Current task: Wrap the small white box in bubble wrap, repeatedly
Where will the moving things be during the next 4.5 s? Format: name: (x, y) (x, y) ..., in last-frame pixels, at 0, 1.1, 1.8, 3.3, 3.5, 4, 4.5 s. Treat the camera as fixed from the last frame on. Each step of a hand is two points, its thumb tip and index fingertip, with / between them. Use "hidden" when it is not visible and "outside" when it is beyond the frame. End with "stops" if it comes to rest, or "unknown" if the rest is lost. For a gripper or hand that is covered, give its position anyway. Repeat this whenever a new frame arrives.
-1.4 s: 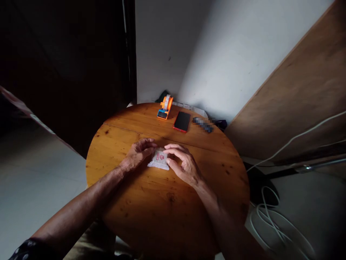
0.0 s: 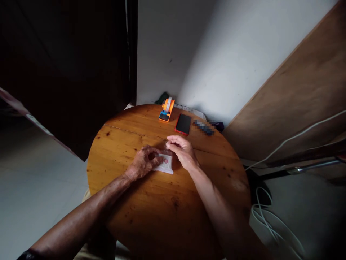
left hand: (163, 158)/(162, 155) (161, 157)/(161, 156) (164, 160)/(160, 155) (152, 153)/(153, 146) (153, 153)/(153, 146) (154, 154)/(155, 148) (157, 156)/(156, 151)
right hand: (167, 144)/(166, 139) (170, 159)/(156, 156) (168, 157)/(158, 154) (172, 164)/(166, 162) (169, 164)/(164, 163) (167, 161)/(163, 154) (169, 149)/(168, 147)

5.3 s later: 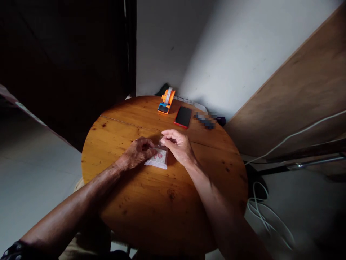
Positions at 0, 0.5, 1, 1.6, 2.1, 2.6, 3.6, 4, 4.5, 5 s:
left hand: (157, 151)/(154, 151) (156, 150)/(153, 150) (156, 151)/(153, 150) (156, 150)/(154, 151) (156, 149)/(154, 150) (156, 149)/(153, 150) (155, 148)/(153, 140) (153, 147)/(152, 142) (158, 151)/(154, 149) (157, 151)/(153, 150)
right hand: (162, 140)/(161, 135) (161, 152)/(152, 150) (167, 150)/(158, 145) (165, 150)/(155, 150) (165, 156)/(157, 146) (161, 149)/(154, 150) (179, 140)/(171, 137) (168, 153)/(161, 144) (164, 147)/(162, 153) (160, 150)/(159, 158)

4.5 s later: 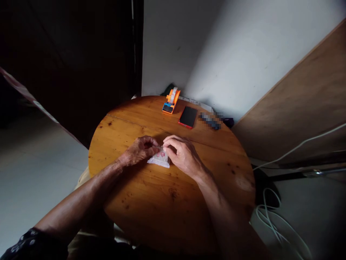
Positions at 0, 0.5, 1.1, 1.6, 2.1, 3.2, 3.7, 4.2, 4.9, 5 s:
sheet of bubble wrap: (159, 157) (158, 159) (157, 159) (155, 159) (155, 159) (162, 160) (160, 156) (162, 148) (163, 146) (161, 144)
left hand: (161, 150)/(157, 148) (160, 150)/(156, 148) (160, 149)/(156, 149) (159, 149)/(156, 148) (160, 148)/(156, 148) (164, 151)/(163, 144) (162, 146)/(162, 142) (153, 139)/(152, 134) (151, 142)/(150, 138) (145, 137)/(144, 135)
right hand: (167, 146)/(165, 151) (163, 149)/(162, 156) (163, 150)/(161, 157) (163, 155)/(158, 157) (163, 153)/(158, 157) (185, 129)/(185, 131) (168, 140)/(177, 150) (183, 144)/(180, 149) (183, 141)/(181, 147) (186, 140)/(183, 146)

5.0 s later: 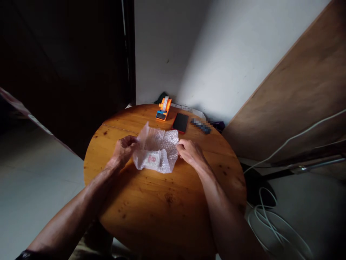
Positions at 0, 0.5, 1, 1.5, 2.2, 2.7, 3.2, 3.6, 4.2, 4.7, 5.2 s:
sheet of bubble wrap: (156, 150) (158, 149) (159, 151) (155, 154) (153, 164) (153, 165) (151, 164) (152, 164) (152, 160) (152, 163) (151, 164)
small white box with red logo: (153, 160) (156, 157) (156, 157) (156, 157) (156, 157) (156, 157) (176, 148) (201, 155) stops
left hand: (140, 144)/(139, 142) (144, 150)/(146, 139) (144, 166)/(151, 159) (142, 167)/(147, 166) (156, 177)/(159, 173) (158, 183)/(152, 146) (160, 184)/(151, 148) (162, 183)/(153, 150) (159, 165)/(158, 147) (155, 170)/(159, 149) (153, 157)/(151, 142)
right hand: (179, 145)/(176, 151) (179, 147)/(177, 149) (179, 148)/(177, 149) (179, 148)/(176, 150) (177, 148)/(175, 145) (172, 151)/(168, 148) (175, 154)/(173, 147) (194, 156)/(197, 142) (160, 153)/(158, 145) (167, 150)/(164, 147) (167, 148)/(170, 145)

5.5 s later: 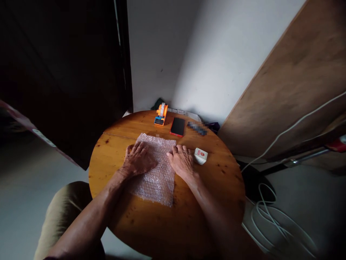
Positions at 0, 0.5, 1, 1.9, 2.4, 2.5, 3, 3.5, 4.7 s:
sheet of bubble wrap: (153, 169) (154, 168) (155, 167) (153, 168) (153, 168) (153, 168) (151, 163) (153, 156) (155, 157)
small white box with red logo: (201, 156) (201, 156) (184, 159) (154, 165) stops
left hand: (154, 164)/(149, 148) (154, 160)/(149, 147) (154, 161)/(153, 149) (136, 149)/(141, 147) (139, 150)/(146, 148) (139, 150)/(145, 148) (140, 148)/(145, 146) (149, 169)/(151, 158) (156, 163)/(149, 164)
right hand: (168, 153)/(172, 150) (169, 152)/(168, 147) (186, 147)/(187, 141) (157, 171)/(152, 154) (157, 170)/(152, 157) (157, 170)/(154, 157) (157, 191)/(155, 198) (163, 157)/(159, 159) (162, 163)/(160, 161)

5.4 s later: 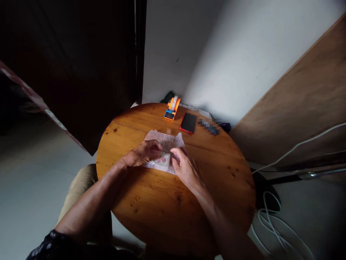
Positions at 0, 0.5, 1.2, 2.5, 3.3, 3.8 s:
sheet of bubble wrap: (163, 151) (163, 149) (157, 150) (169, 149) (171, 154) (169, 153)
left hand: (164, 157)/(161, 151) (159, 156)/(160, 150) (137, 155)/(132, 146) (158, 170)/(167, 161) (165, 172)/(168, 162) (166, 170)/(169, 162)
right hand: (174, 158)/(169, 152) (160, 165)/(158, 160) (157, 164)/(155, 160) (174, 162)/(166, 153) (178, 160)/(175, 149) (173, 155)/(173, 146)

